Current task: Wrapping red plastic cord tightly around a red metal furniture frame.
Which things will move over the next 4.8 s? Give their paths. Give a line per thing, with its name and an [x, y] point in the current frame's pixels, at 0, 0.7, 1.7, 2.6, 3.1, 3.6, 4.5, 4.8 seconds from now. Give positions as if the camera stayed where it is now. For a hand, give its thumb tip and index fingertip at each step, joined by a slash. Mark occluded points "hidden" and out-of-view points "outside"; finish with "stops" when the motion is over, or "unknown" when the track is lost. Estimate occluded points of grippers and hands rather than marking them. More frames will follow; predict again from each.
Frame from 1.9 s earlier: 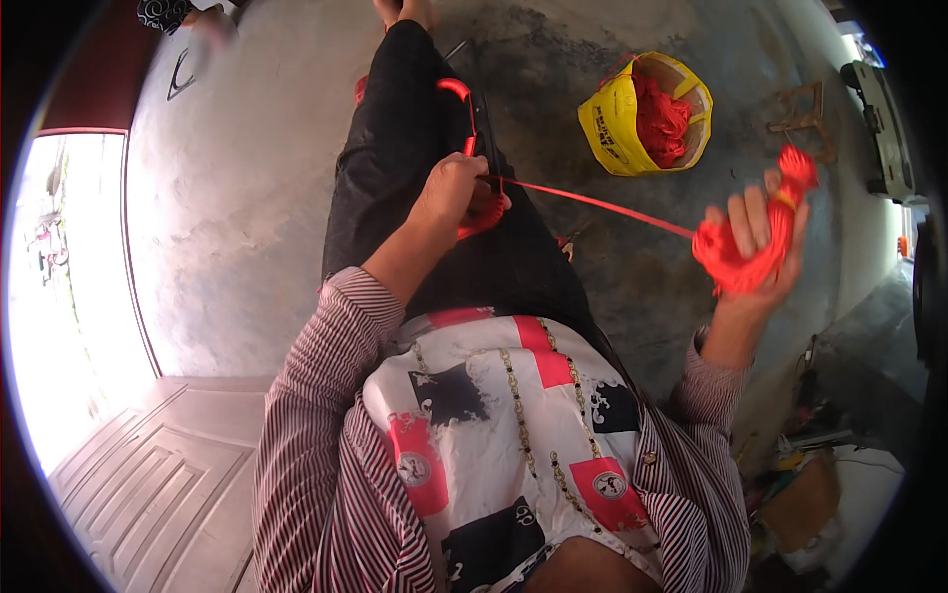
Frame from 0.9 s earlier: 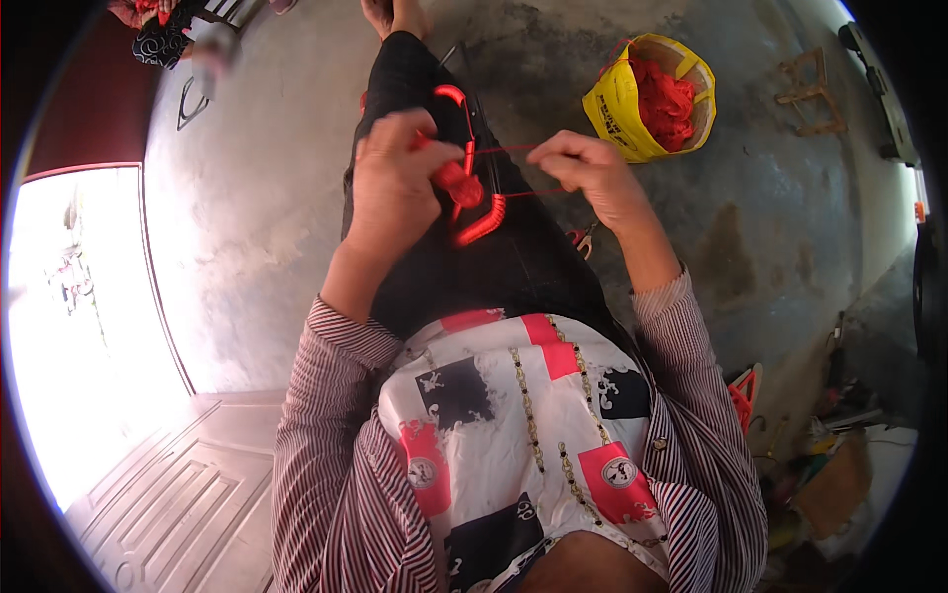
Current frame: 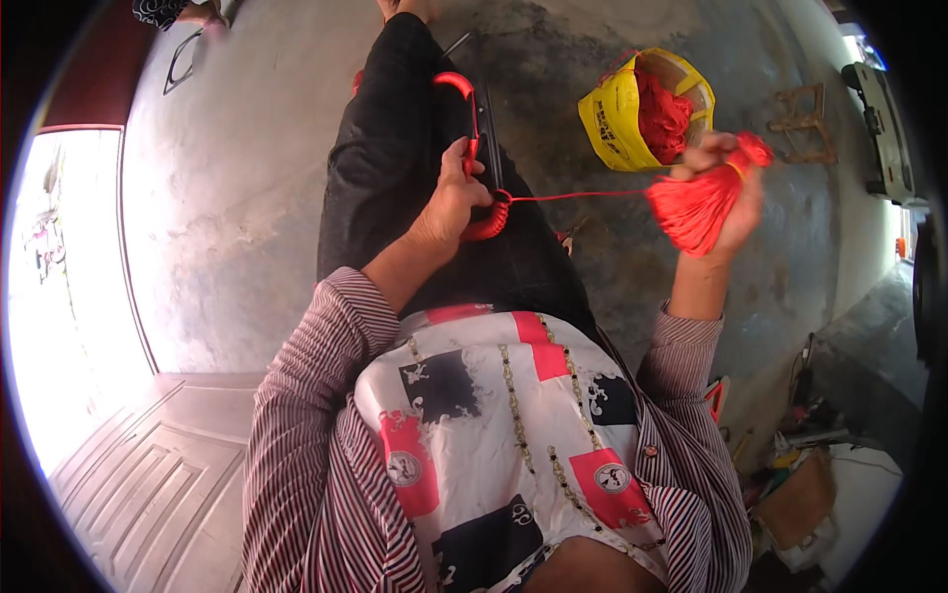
bundle of red plastic cord: [704, 200] [690, 203] [471, 185] [596, 197] [642, 234] [436, 139] [768, 252] [556, 218]
left hand: [486, 196]/[473, 146] [542, 231]/[554, 180] [429, 150]/[434, 166] [473, 174]/[481, 181] [483, 189]/[479, 177] [405, 122]/[406, 75] [485, 189]/[476, 148] [488, 192]/[477, 148]
right hand: [761, 178]/[738, 138] [681, 178]/[675, 170] [501, 198]/[506, 166] [574, 178]/[582, 184] [658, 190]/[639, 162] [587, 168]/[553, 157] [789, 221]/[778, 193] [539, 201]/[535, 184]

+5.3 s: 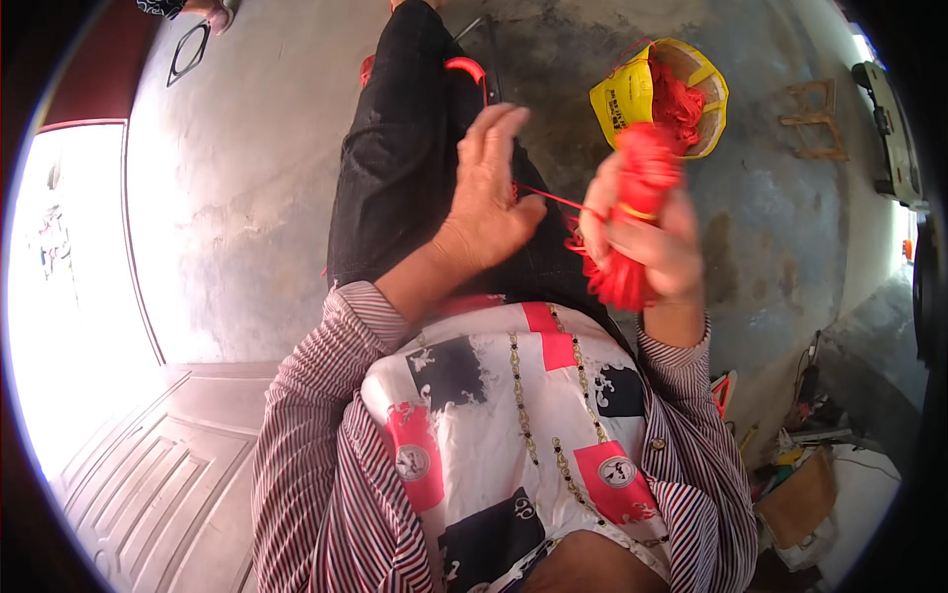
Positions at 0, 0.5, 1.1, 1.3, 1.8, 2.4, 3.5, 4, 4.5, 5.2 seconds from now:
bundle of red plastic cord: [637, 215] [492, 187] [762, 193] [691, 189] [642, 227] [536, 184] [532, 146] [491, 169] [734, 212] [622, 231]
left hand: [522, 179]/[517, 113] [471, 154]/[467, 154] [494, 144]/[495, 156] [491, 156]/[497, 159] [500, 162]/[517, 169] [505, 228]/[496, 208] [545, 173]/[555, 126] [477, 183]/[484, 157] [501, 190]/[489, 141] [507, 191]/[510, 115]
right hand: [618, 225]/[607, 191] [512, 194]/[501, 169] [805, 178]/[793, 155] [701, 154]/[690, 138] [620, 217]/[631, 216] [503, 174]/[505, 180] [553, 176]/[510, 187] [513, 189]/[511, 155] [770, 188]/[755, 152] [609, 243]/[599, 206]

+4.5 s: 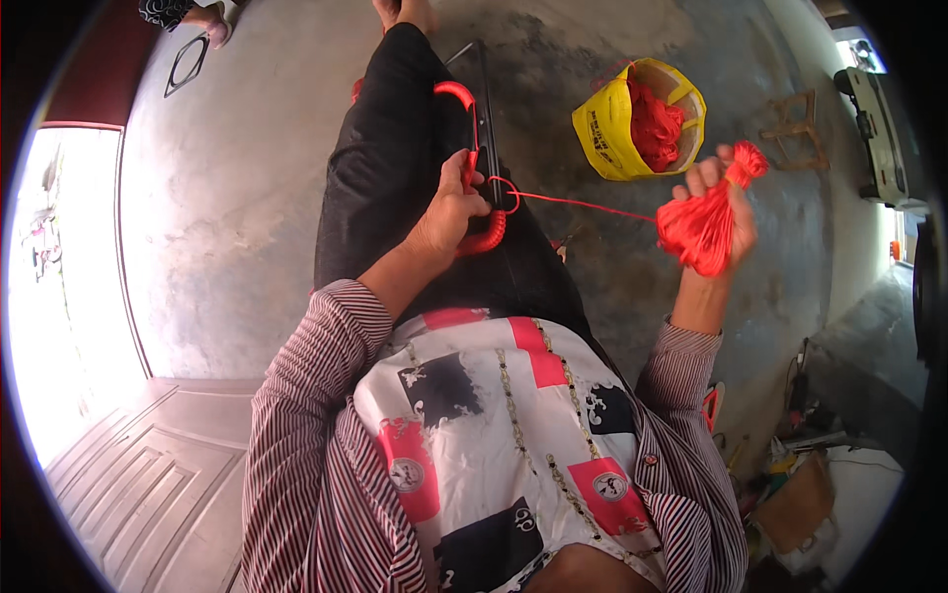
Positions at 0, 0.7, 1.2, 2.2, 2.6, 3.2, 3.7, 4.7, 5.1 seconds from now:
bundle of red plastic cord: [708, 219] [595, 238] [480, 211] [749, 250] [502, 184] [489, 178] [702, 207] [707, 202] [497, 213]
left hand: [484, 208]/[472, 161] [489, 209]/[491, 136] [461, 179]/[471, 187] [487, 190]/[491, 189] [515, 196]/[523, 157] [466, 184]/[464, 151] [485, 213]/[481, 168] [487, 173]/[484, 172] [464, 184]/[452, 193]
right hand: [742, 194]/[727, 161] [582, 250]/[573, 216] [492, 216]/[483, 194] [786, 229]/[757, 206] [560, 214]/[520, 224] [522, 196]/[525, 169] [754, 195]/[725, 157] [728, 207]/[728, 172] [503, 221]/[502, 186]

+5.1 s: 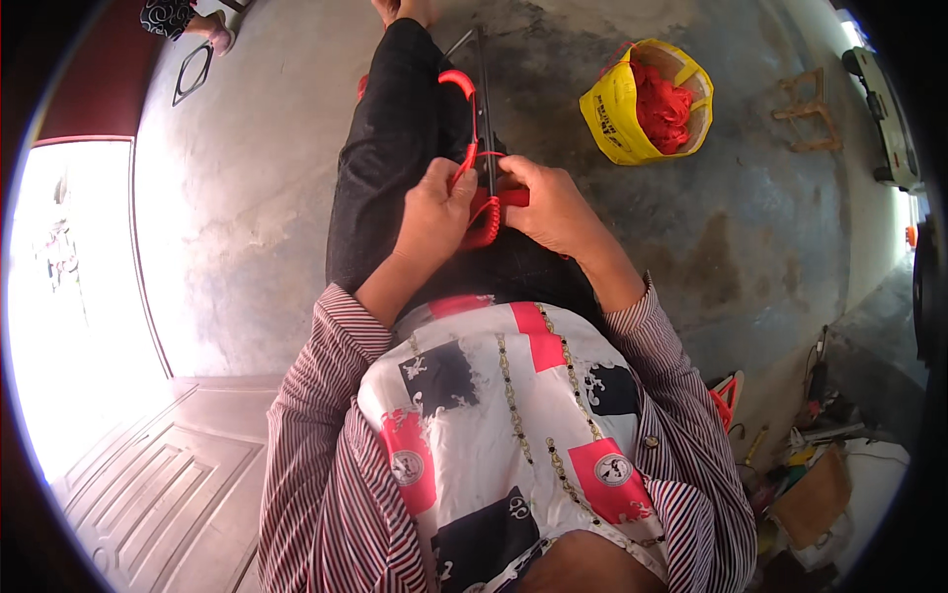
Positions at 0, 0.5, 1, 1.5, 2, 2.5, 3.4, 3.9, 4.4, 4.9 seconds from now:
bundle of red plastic cord: [501, 200] [744, 206] [547, 205] [644, 211] [533, 238] [495, 160] [565, 183] [606, 207] [606, 272] [543, 201]
left hand: [466, 172]/[455, 182] [490, 161]/[478, 173] [479, 173]/[489, 179] [481, 183]/[484, 186] [453, 152]/[456, 135] [428, 136]/[454, 105] [465, 171]/[466, 144] [489, 194]/[493, 160] [492, 188]/[491, 156] [456, 159]/[461, 166]
right hand: [507, 208]/[504, 173] [787, 180]/[766, 152] [533, 200]/[532, 198] [649, 179]/[633, 176] [547, 204]/[516, 219] [581, 143]/[522, 153] [598, 190]/[592, 174] [598, 185]/[594, 172] [578, 284]/[591, 254] [557, 208]/[542, 184]

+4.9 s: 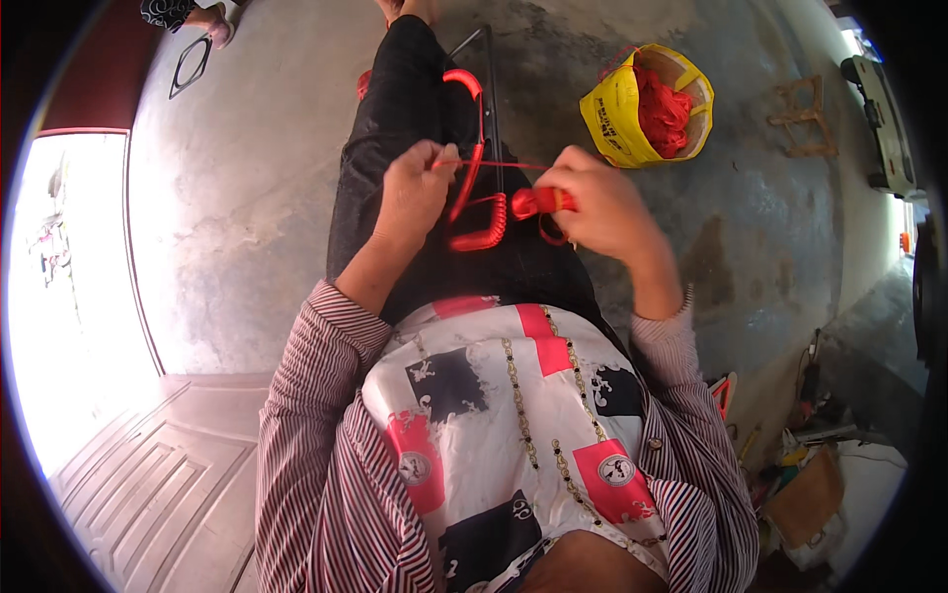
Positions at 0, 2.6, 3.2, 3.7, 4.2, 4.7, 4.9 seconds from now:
bundle of red plastic cord: [548, 202] [528, 241] [526, 216] [520, 162] [528, 242] stops
left hand: [461, 157]/[466, 164] [616, 305]/[679, 112] [625, 130]/outside [598, 325]/[759, 346] [552, 229]/[580, 128] [555, 228]/[577, 124] [548, 224]/[571, 137]
right hand: [562, 208]/[548, 184] [527, 186]/[518, 191] [523, 186]/[509, 189] [532, 203]/[509, 193] [527, 190]/[501, 181] [534, 180]/[499, 173] [540, 182]/[505, 170]

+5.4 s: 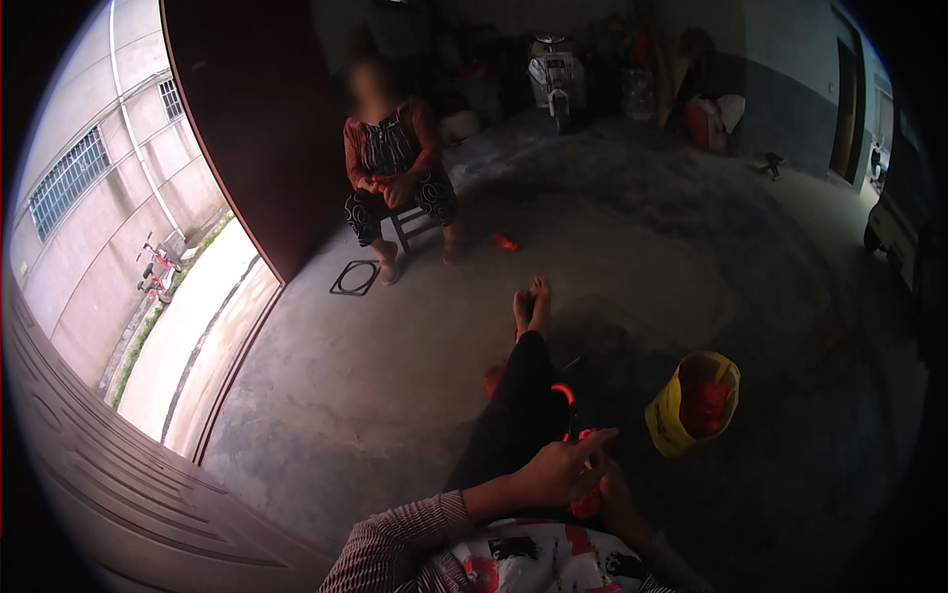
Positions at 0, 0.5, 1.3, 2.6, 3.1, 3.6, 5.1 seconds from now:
bundle of red plastic cord: [587, 486] [588, 482] [598, 479] [557, 464] [638, 437] [629, 477] [583, 448]
left hand: [600, 473]/[613, 429] [597, 475]/[610, 437] [596, 470]/[599, 454] [548, 466]/[554, 452] [557, 446]/[558, 428] [566, 466]/[572, 444] [563, 428]/[565, 439]
right hand: [598, 457]/[577, 451] [602, 460]/[579, 458] [620, 452]/[599, 453] [581, 473]/[581, 457] [657, 450]/[653, 433] [624, 457]/[621, 444] [594, 461]/[599, 437]

